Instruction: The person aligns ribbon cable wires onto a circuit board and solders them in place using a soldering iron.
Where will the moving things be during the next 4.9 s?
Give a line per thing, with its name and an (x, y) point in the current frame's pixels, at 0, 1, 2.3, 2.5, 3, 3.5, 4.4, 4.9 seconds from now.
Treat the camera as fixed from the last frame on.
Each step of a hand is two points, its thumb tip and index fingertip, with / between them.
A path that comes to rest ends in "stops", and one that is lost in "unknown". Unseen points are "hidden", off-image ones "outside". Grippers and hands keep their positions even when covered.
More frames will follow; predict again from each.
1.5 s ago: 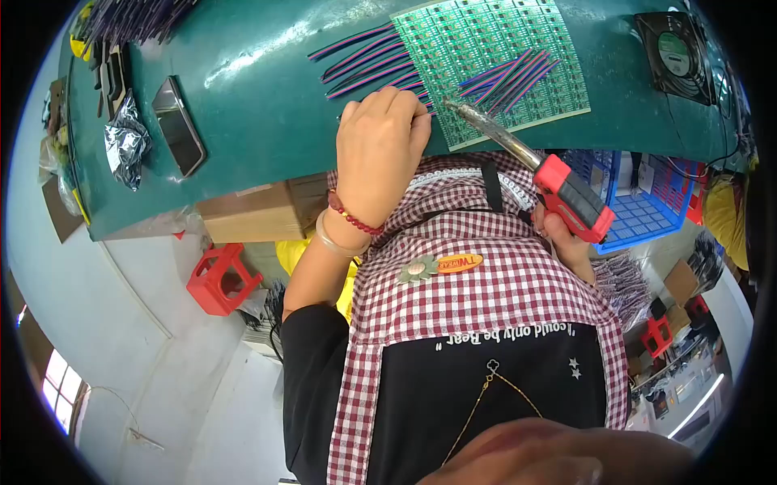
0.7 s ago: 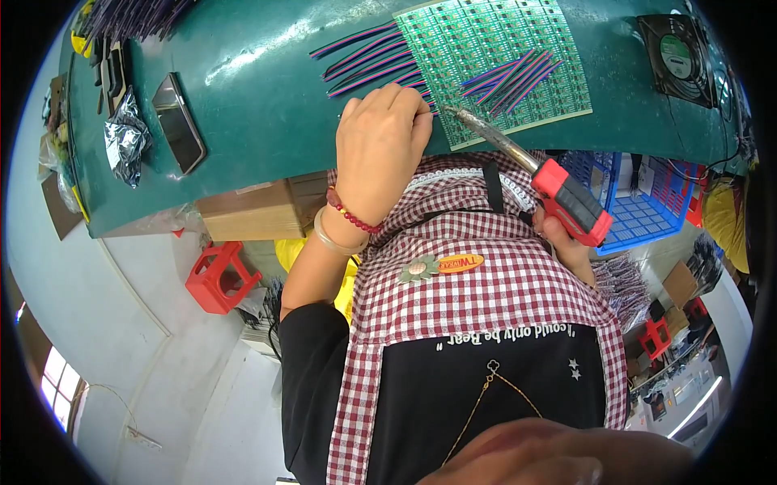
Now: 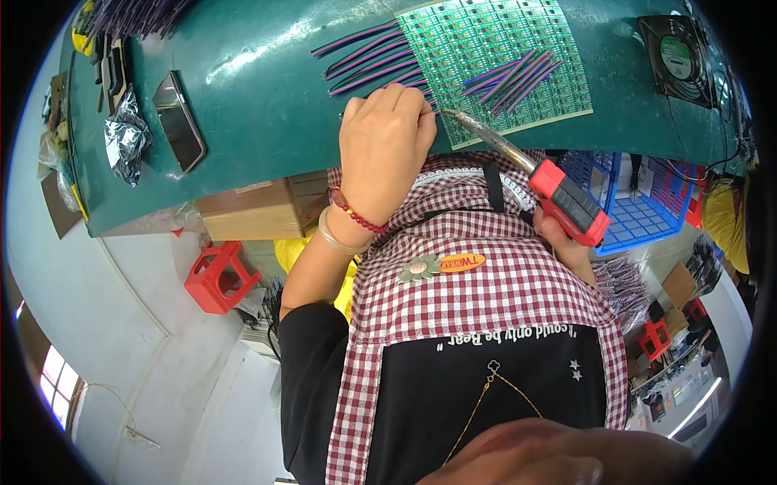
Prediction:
red soldering gun: (549, 181) (559, 187) (542, 173) (555, 176) (560, 174) (639, 162) (644, 84) (651, 97)
short multicolored ribbon cable: hidden hidden (389, 114) (389, 113) (389, 114) (384, 118) (373, 124) (373, 124)
short multicolored ribbon cable: hidden hidden hidden hidden hidden hidden (445, 31) (460, 46)
right hand: (537, 221)/(537, 204) (539, 226)/(542, 210) (532, 217)/(534, 193) (537, 220)/(540, 202) (540, 218)/(542, 201) (626, 200)/(607, 161) (645, 127)/(611, 97) (645, 137)/(619, 106)

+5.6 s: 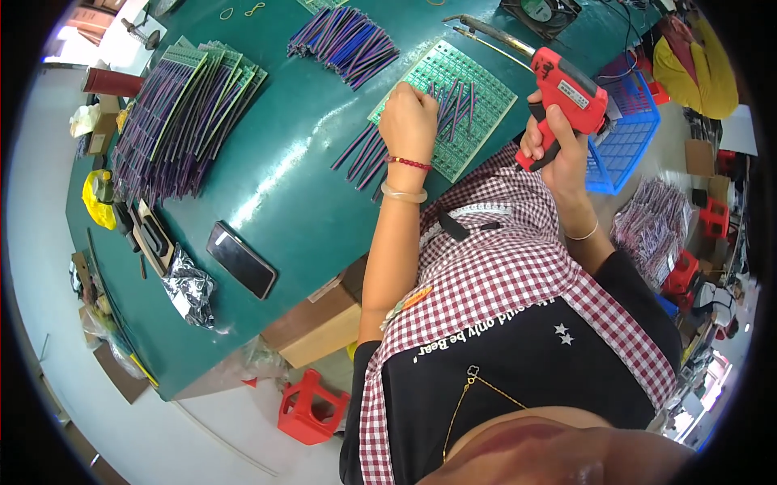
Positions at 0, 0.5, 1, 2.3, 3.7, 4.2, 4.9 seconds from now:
red soldering gun: (552, 73) (527, 81) (501, 91) (470, 134) (519, 157) (507, 180) (514, 183)
short multicolored ribbon cable: (427, 99) (417, 109) (464, 160) (448, 203) (382, 212) (371, 214) (372, 211)
left hand: (422, 97)/(415, 103) (408, 102)/(401, 111) (457, 157)/(450, 149) (443, 211)/(438, 209) (407, 206)/(402, 208) (396, 204)/(391, 209) (397, 202)/(392, 205)

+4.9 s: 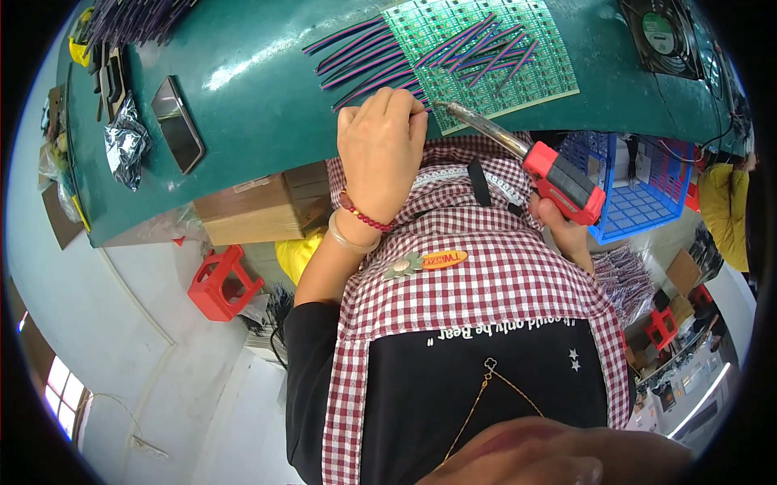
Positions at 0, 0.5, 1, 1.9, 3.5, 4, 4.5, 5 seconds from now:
red soldering gun: (543, 162) (549, 165) (541, 164) (550, 164) (569, 156) (628, 135) (632, 135) (609, 78)
short multicolored ribbon cable: (384, 110) (386, 108) (387, 108) (388, 107) (392, 103) (382, 92) (373, 81) (364, 70)
short multicolored ribbon cable: (454, 40) (454, 40) (454, 40) (454, 40) (454, 40) (446, 30) (440, 20) (406, 112)
left hand: (419, 113)/(412, 115) (420, 113)/(414, 114) (423, 112)/(417, 114) (424, 110)/(418, 112) (429, 108)/(421, 108) (435, 44)/(427, 38) (429, 10)/(423, 10) (432, 117)/(428, 108)
right hand: (532, 207)/(534, 185) (535, 208)/(537, 186) (530, 208)/(532, 187) (539, 209)/(542, 186) (551, 199)/(556, 174) (612, 176)/(601, 141) (610, 172)/(604, 137) (605, 109)/(581, 82)

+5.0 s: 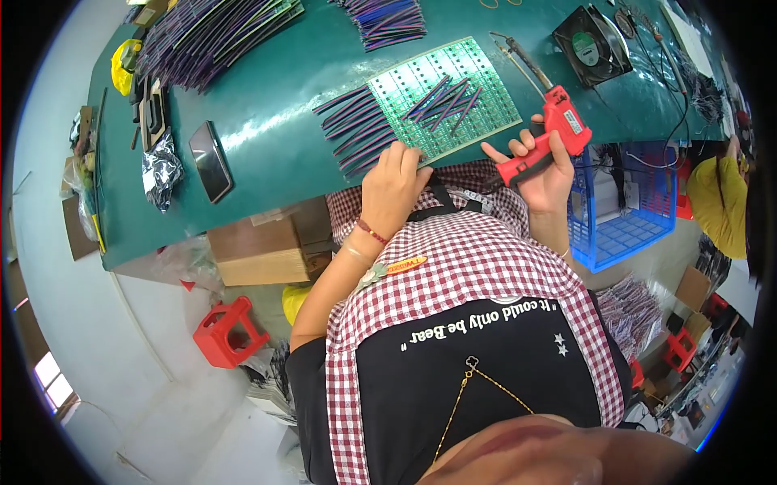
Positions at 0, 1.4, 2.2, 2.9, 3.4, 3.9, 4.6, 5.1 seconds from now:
red soldering gun: (559, 109) (507, 169) (501, 175) (506, 177) (509, 179) (513, 178) (565, 147) (576, 145)
short multicolored ribbon cable: (403, 166) (377, 149) (377, 149) (378, 148) (379, 148) (379, 148) hidden hidden
left hand: (424, 168)/(420, 159) (402, 149)/(397, 151) (406, 148)/(399, 151) (406, 148)/(401, 149) (408, 147)/(401, 148) (408, 147)/(401, 148) (416, 98)/(412, 96) (432, 68)/(422, 70)
right hand: (559, 135)/(538, 119) (508, 206)/(508, 194) (503, 212)/(504, 192) (506, 215)/(509, 193) (507, 217)/(509, 196) (510, 216)/(513, 194) (555, 180)/(547, 160) (566, 178)/(557, 157)

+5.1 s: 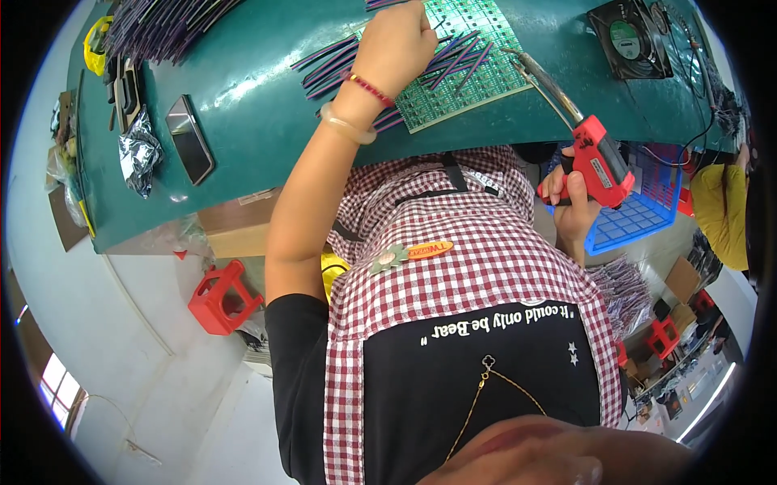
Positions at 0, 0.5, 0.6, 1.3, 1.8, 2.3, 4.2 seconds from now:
red soldering gun: (590, 138) (532, 154) (527, 155) (513, 162) (516, 164) stops
short multicolored ribbon cable: (425, 42) (369, 132) stops
left hand: (433, 34)/(422, 34) (399, 137)/(392, 134) (402, 135)/(396, 134) (407, 133)/(399, 132) stops
right hand: (575, 173)/(566, 146) (532, 192)/(524, 180) (525, 194)/(521, 185) (513, 202)/(513, 182) (512, 204)/(513, 183) stops

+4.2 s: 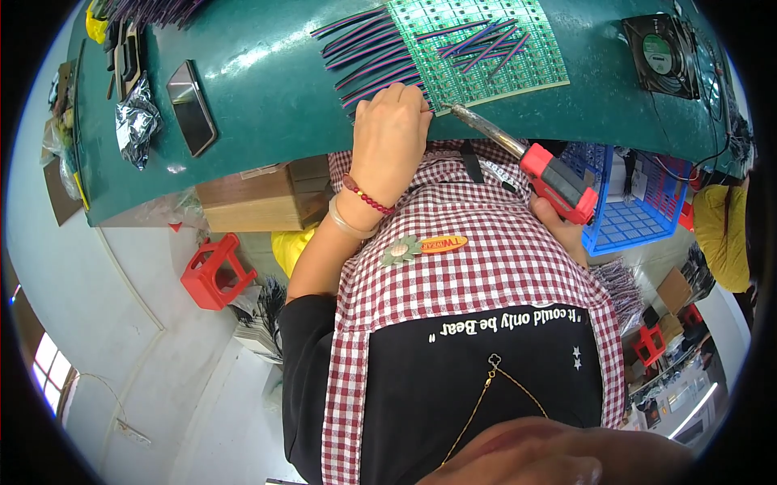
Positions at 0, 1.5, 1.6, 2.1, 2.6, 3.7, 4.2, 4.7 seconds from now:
red soldering gun: (538, 162) (542, 162) (542, 161) (530, 156) (541, 155) (629, 119) (657, 109) (649, 77)
short multicolored ribbon cable: (392, 113) (393, 112) (393, 111) (393, 115) (394, 114) (394, 155) stops
short multicolored ribbon cable: (452, 29) (452, 29) (452, 29) (452, 29) (452, 29) (467, 25) (475, 23) (380, 8)
left hand: (426, 113)/(419, 112) (426, 114)/(420, 112) (426, 114)/(420, 112) (429, 114)/(421, 112) (427, 113)/(420, 110) (457, 27)/(451, 20) (475, 31)/(466, 24) (400, 6)/(397, 3)
right hand: (531, 204)/(534, 185) (533, 206)/(538, 182) (532, 204)/(536, 179) (527, 199)/(531, 173) (534, 199)/(537, 173) (624, 158)/(600, 123) (651, 138)/(630, 109) (648, 112)/(619, 86)

